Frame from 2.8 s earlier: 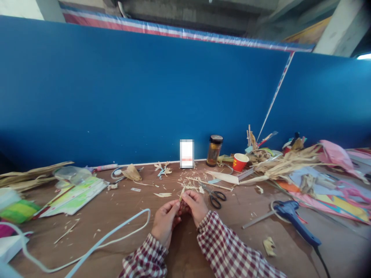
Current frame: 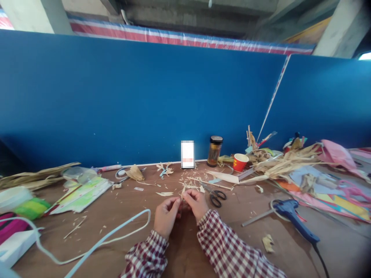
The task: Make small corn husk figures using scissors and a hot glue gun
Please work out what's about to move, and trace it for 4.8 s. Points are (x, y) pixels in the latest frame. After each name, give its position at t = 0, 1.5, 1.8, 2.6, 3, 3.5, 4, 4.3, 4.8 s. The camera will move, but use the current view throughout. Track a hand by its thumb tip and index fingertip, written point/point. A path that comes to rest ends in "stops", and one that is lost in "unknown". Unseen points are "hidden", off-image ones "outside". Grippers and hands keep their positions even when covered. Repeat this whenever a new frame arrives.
pointed corn husk figure piece: (183, 193) (178, 197) (179, 198) (180, 199) (177, 198) (173, 198) stops
blue hot glue gun: (292, 215) (292, 215) (292, 213) (328, 204) (323, 207) (248, 197) (198, 202) (197, 205) (196, 205)
left hand: (181, 200)/(182, 199) (180, 201)/(177, 198) (181, 201)/(179, 199) (182, 201)/(179, 199) (179, 201)/(177, 197) (173, 197)/(171, 197) stops
right hand: (183, 193)/(183, 198) (267, 219)/(263, 211) (299, 224)/(304, 223) (328, 216)/(327, 216) (316, 212)/(317, 219) (254, 202)/(242, 204) (206, 205)/(198, 211) (203, 209)/(196, 215) (202, 210)/(197, 219)

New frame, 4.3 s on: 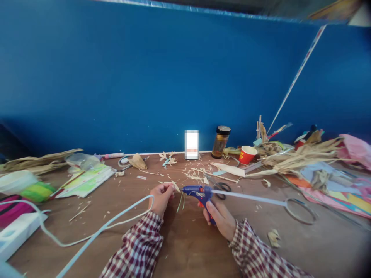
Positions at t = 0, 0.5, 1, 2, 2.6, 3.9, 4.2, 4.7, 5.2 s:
blue hot glue gun: (201, 197) (200, 197) (200, 197) (200, 197) (200, 197) (309, 216) (312, 222) stops
left hand: (175, 185)/(175, 188) (175, 185)/(176, 187) (176, 185)/(176, 188) (175, 184)/(174, 186) (176, 185)/(176, 187) (174, 185)/(172, 184) (173, 184)/(171, 184) (170, 182)/(169, 182) (169, 182)/(167, 181)
right hand: (207, 202)/(200, 206) (206, 203)/(200, 211) (206, 203)/(200, 211) (206, 204)/(202, 212) (206, 203)/(202, 212) (320, 229)/(322, 219) (235, 210)/(228, 207) (196, 187)/(193, 185) (187, 194)/(186, 193)

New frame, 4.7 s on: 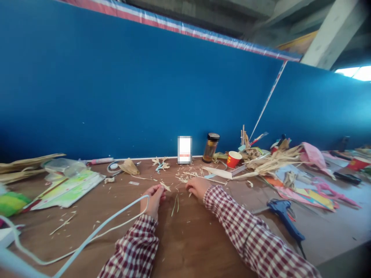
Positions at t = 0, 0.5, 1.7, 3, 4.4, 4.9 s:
pointed corn husk figure piece: (166, 187) (165, 187) (164, 187) (170, 190) (178, 194) (178, 193)
thin forked greenish husk strip: (176, 203) (174, 203) (238, 248) (195, 215) stops
small pale corn husk sliver: (190, 194) (190, 194) (190, 194) (192, 188) (182, 197) (182, 197)
left hand: (165, 186)/(164, 186) (165, 186)/(162, 186) (163, 185)/(161, 186) (171, 188)/(169, 189) (179, 193)/(176, 192) (179, 192)/(177, 193)
right hand: (190, 190)/(187, 189) (181, 197)/(180, 197) (232, 223)/(235, 215) (192, 186)/(191, 188) (183, 195)/(185, 194) (183, 195)/(184, 196)

